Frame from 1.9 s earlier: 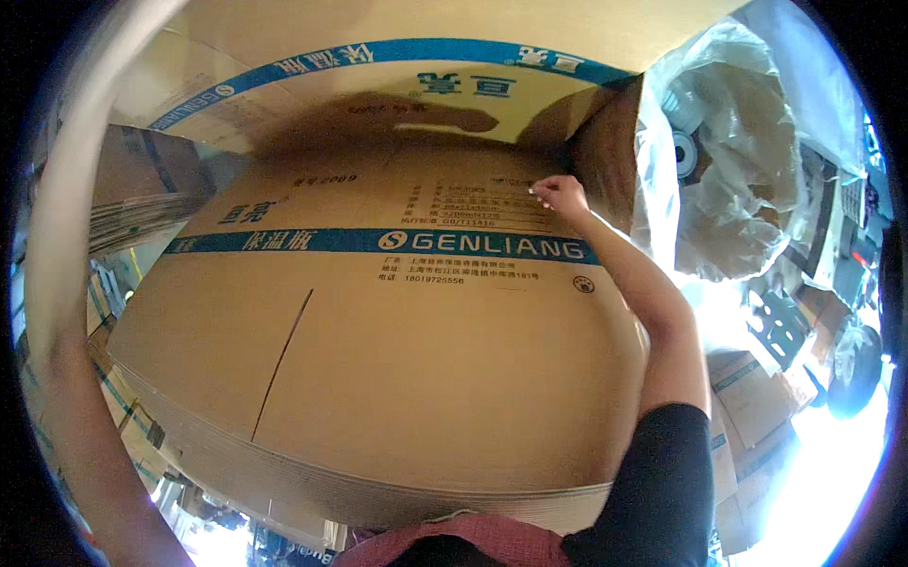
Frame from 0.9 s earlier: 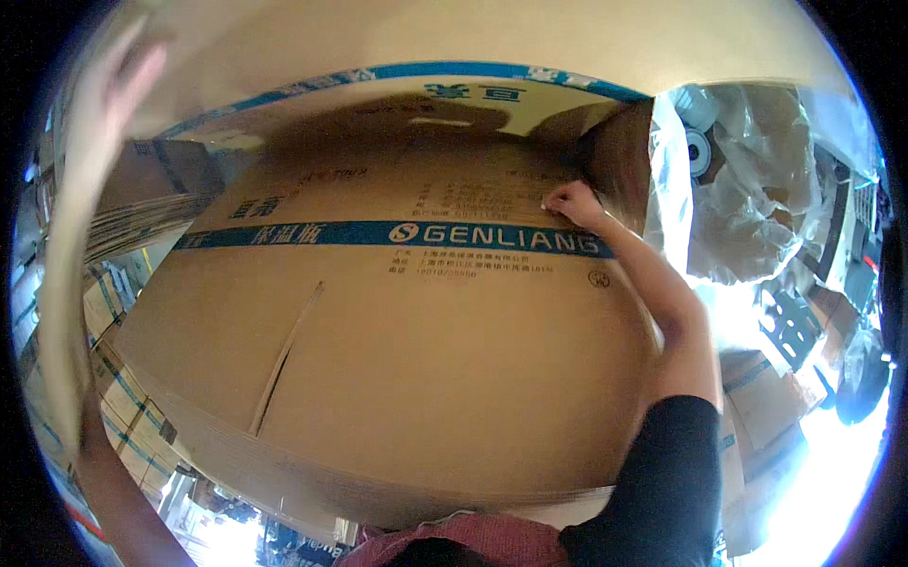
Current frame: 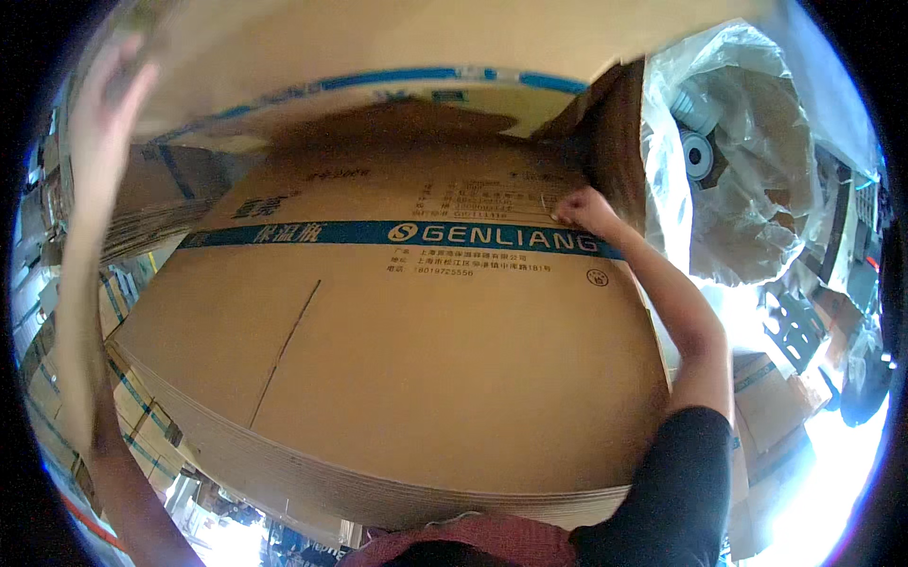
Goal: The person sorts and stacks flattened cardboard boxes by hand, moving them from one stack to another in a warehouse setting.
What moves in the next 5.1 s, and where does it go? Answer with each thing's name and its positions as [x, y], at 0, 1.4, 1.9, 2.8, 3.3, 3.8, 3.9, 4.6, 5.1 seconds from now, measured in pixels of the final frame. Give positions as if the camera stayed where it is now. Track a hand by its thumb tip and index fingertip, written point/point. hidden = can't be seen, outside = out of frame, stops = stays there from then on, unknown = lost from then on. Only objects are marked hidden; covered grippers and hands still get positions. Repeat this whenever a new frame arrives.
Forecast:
small white marking stick: [555, 215] [630, 190] [527, 180] [605, 172] [531, 179] [578, 220] [632, 231] [668, 283] [594, 207]
flattened box with blue stripe: hidden [396, 17] [387, 93] [382, 263] [383, 271] [339, 259] [341, 247] [381, 268] [428, 300]
left hand: [149, 102]/[142, 85] [369, 443]/[390, 405] unknown
right hand: [572, 207]/[575, 208] [637, 181]/[630, 184] [532, 172]/[534, 175] [606, 162]/[598, 163] [530, 175]/[532, 178] [594, 210]/[590, 213] [635, 225]/[624, 228] [680, 269]/[677, 273] [599, 201]/[598, 201]

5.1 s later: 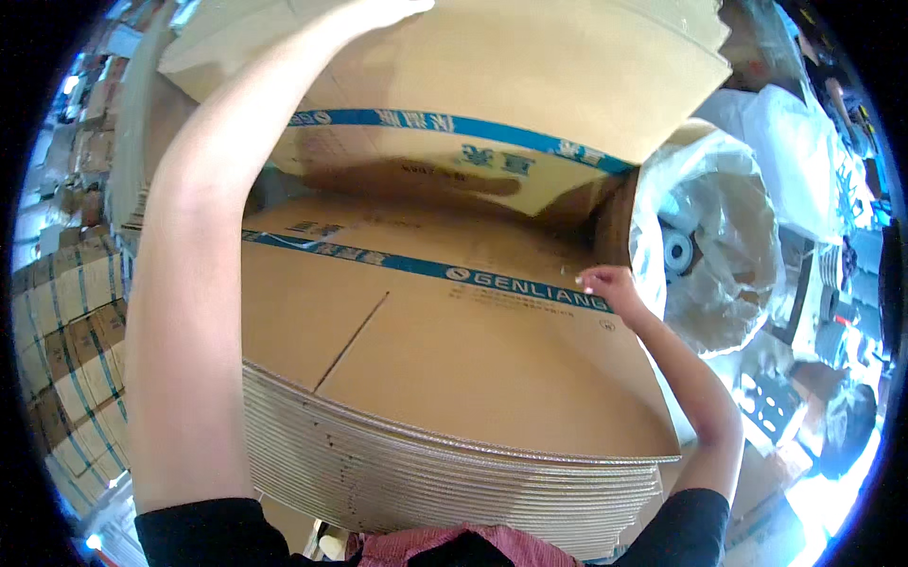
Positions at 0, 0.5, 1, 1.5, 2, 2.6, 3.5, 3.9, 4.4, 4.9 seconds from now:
brown drum with plastic liner: [692, 241] [692, 241] [692, 241] [692, 241] [692, 241] [692, 241] [692, 241] [690, 245] [685, 246] [685, 286]
small white marking stick: [580, 279] [620, 306] [579, 252] [562, 269] [643, 233] [549, 242] hidden hidden hidden hidden
flattened box with blue stripe: [440, 113] [472, 206] [441, 312] [456, 299] [456, 299] [461, 335] [469, 389] [452, 373] [482, 336] hidden
flattened box with blue stripe: hidden [476, 132] [476, 132] [476, 132] [465, 131] [428, 291] [460, 282] [433, 274] [422, 253] [411, 269]
left hand: outside [315, 223]/[316, 217] [377, 423]/[376, 357] [378, 315]/[394, 269] [363, 66]/[346, 32] [352, 403]/[342, 370] [352, 363]/[363, 336] [379, 366]/[384, 334] [396, 357]/[403, 326] [380, 379]/[388, 360]
right hand: [584, 275]/[583, 275] [627, 287]/[625, 280] [585, 248]/[582, 248] [565, 259]/[566, 261] [647, 234]/[642, 231] [554, 238]/[553, 241] [627, 294]/[626, 298] [678, 361]/[682, 353] [647, 368]/[652, 367] [626, 408]/[627, 408]

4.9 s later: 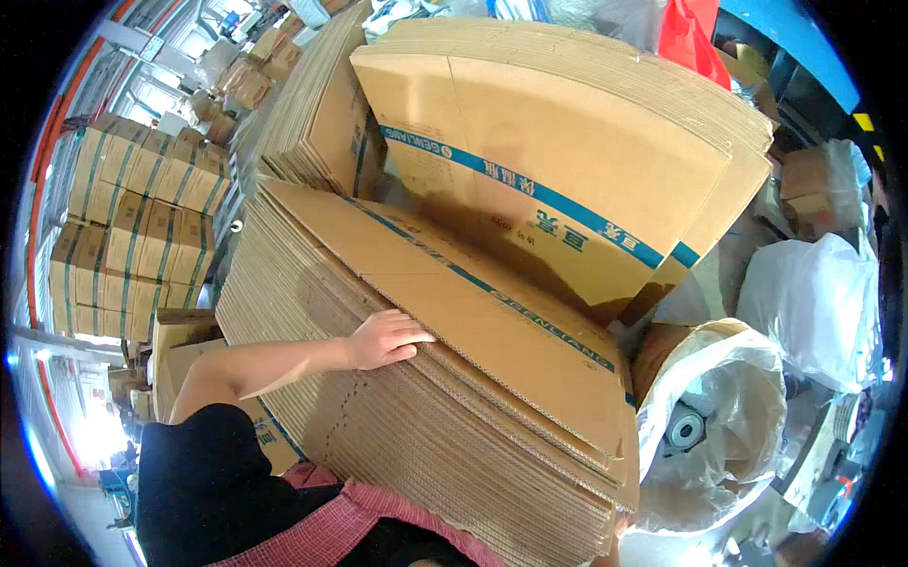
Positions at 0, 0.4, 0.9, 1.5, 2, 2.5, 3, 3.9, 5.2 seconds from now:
large stack of flattened cardboard boxes: [426, 404] [426, 404] [369, 380] [320, 306] [315, 263] [316, 251] [309, 239] [286, 230] [337, 278]
brown drum with plastic liner: [707, 425] [698, 449] [700, 432] [575, 512] stops
small white marking stick: hidden hidden hidden [476, 276] [429, 197] [351, 171] hidden hidden hidden
left hand: [418, 347]/[431, 336] [410, 339]/[418, 302] [418, 332]/[423, 303] [293, 360]/[285, 331] [264, 344]/[260, 316] [250, 178]/[251, 163] [332, 141]/[344, 128] [296, 187]/[328, 173] [328, 180]/[331, 179]
right hand: [606, 517]/[607, 518] [616, 522]/[617, 523] [713, 480]/[709, 471] [473, 262]/[490, 273] [421, 183]/[441, 195] [347, 166]/[359, 172] [335, 161]/[341, 173] [274, 430]/[292, 431] [297, 368]/[309, 375]

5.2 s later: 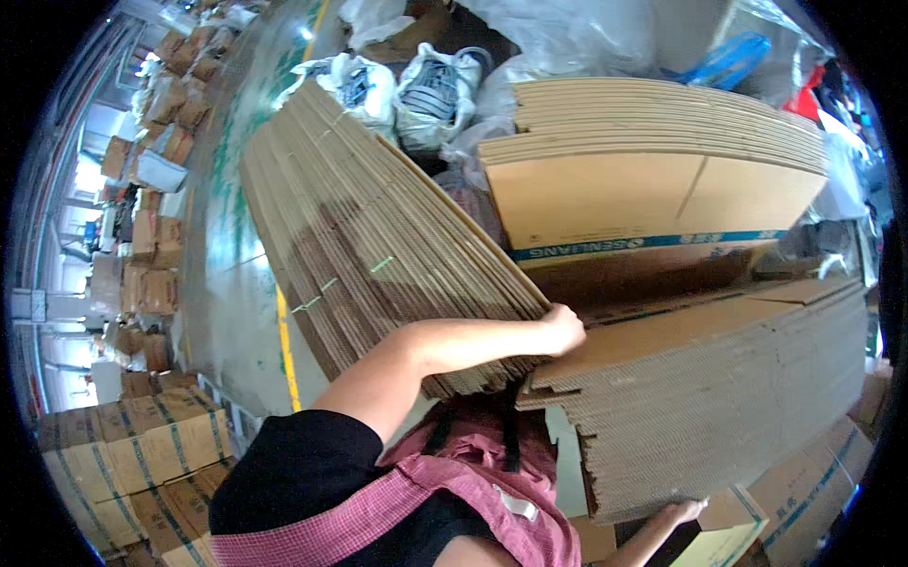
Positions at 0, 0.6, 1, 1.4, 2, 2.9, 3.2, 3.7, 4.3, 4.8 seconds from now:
large stack of flattened cardboard boxes: [709, 397] [708, 374] [696, 353] [687, 337] [715, 322] [738, 296] [737, 302] [741, 318] [730, 295] [738, 296]
small white marking stick: hidden hidden hidden hidden hidden hidden hidden hidden [700, 471] [710, 491]
left hand: [561, 338]/[557, 333] [533, 371]/[528, 370] [510, 348]/[503, 346] [529, 261]/[518, 259] [522, 265]/[539, 256] [526, 266]/[537, 264] [540, 253]/[548, 245] [656, 370]/[676, 332] [599, 243]/[583, 207] [599, 230]/[573, 232]
right hand: [709, 484]/[707, 479] [705, 477]/[704, 477] [706, 473]/[706, 474] [708, 469]/[710, 471] [728, 442]/[726, 432] [563, 248]/[576, 253] [554, 269]/[562, 261] [696, 434]/[695, 429] [707, 467]/[697, 474] [715, 488]/[708, 493]

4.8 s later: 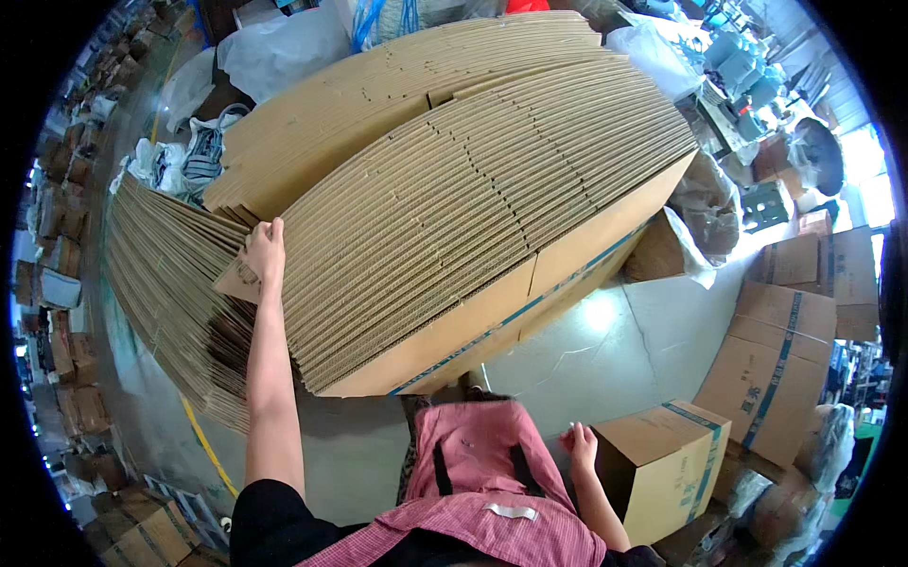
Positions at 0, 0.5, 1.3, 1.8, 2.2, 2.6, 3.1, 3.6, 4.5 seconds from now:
large stack of flattened cardboard boxes: [482, 213] [466, 227] [430, 280] [469, 301] [471, 300] [467, 303] [463, 313] [267, 254] [308, 213]
small white marking stick: [572, 425] [598, 188] [553, 187] [527, 187] [540, 198] [540, 198] [500, 164] [264, 327] hidden
left hand: [278, 217]/[271, 227] [279, 294]/[273, 296] [329, 365]/[318, 361] [269, 282]/[263, 261] [254, 153]/[231, 150] [255, 183]/[230, 170] [247, 356]/[243, 344] [287, 470]/[286, 462] [205, 224]/[206, 211]
right hand: [577, 419]/[570, 428] [606, 192]/[598, 195] [575, 162]/[575, 162] [528, 177]/[533, 187] [540, 189]/[545, 198] [541, 189]/[546, 200] [498, 158]/[505, 165] [262, 319]/[264, 320] [247, 211]/[257, 212]

